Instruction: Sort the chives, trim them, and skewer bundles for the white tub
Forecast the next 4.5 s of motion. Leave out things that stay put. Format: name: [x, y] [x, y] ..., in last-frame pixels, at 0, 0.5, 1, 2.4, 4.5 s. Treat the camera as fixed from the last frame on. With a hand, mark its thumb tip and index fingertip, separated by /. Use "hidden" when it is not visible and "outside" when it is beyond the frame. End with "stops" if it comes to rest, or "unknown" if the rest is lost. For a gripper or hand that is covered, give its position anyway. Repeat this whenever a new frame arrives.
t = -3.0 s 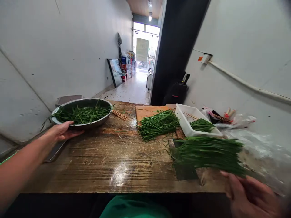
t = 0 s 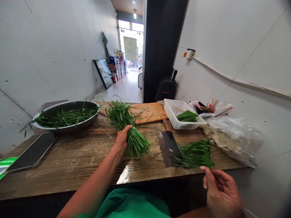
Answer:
bunch of loose chives: [127, 128] [124, 130] [120, 131] stops
skewer of chives: [194, 154] [203, 154] [152, 139] [125, 165] [126, 166]
right hand: [205, 170]/[212, 171] [216, 174]/[224, 175] [162, 163]/[166, 159] [150, 162]/[149, 161] [154, 165]/[151, 163]

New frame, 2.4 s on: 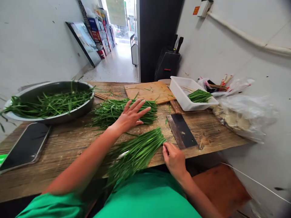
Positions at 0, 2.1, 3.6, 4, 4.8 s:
right hand: [165, 147]/[163, 146] [170, 151]/[166, 148] stops

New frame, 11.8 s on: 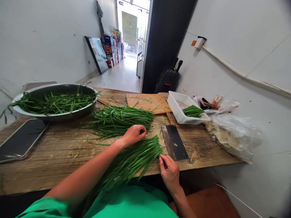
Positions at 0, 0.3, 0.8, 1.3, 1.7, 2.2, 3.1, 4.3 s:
left hand: [145, 133]/[145, 135] [146, 135]/[150, 135] [145, 138]/[146, 139] [149, 137]/[152, 135] [152, 136]/[152, 137] [152, 136]/[153, 136] [151, 138]/[154, 139] [145, 129]/[144, 130]

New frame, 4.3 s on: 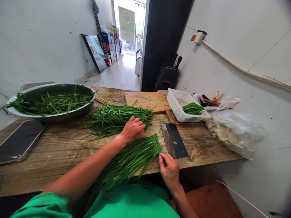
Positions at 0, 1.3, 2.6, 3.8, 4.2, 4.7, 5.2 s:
left hand: [143, 128]/[142, 129] [148, 131]/[150, 133] [150, 134]/[152, 136] [146, 133]/[148, 133] [152, 134]/[153, 134] [151, 134]/[153, 134] [152, 132]/[153, 131]

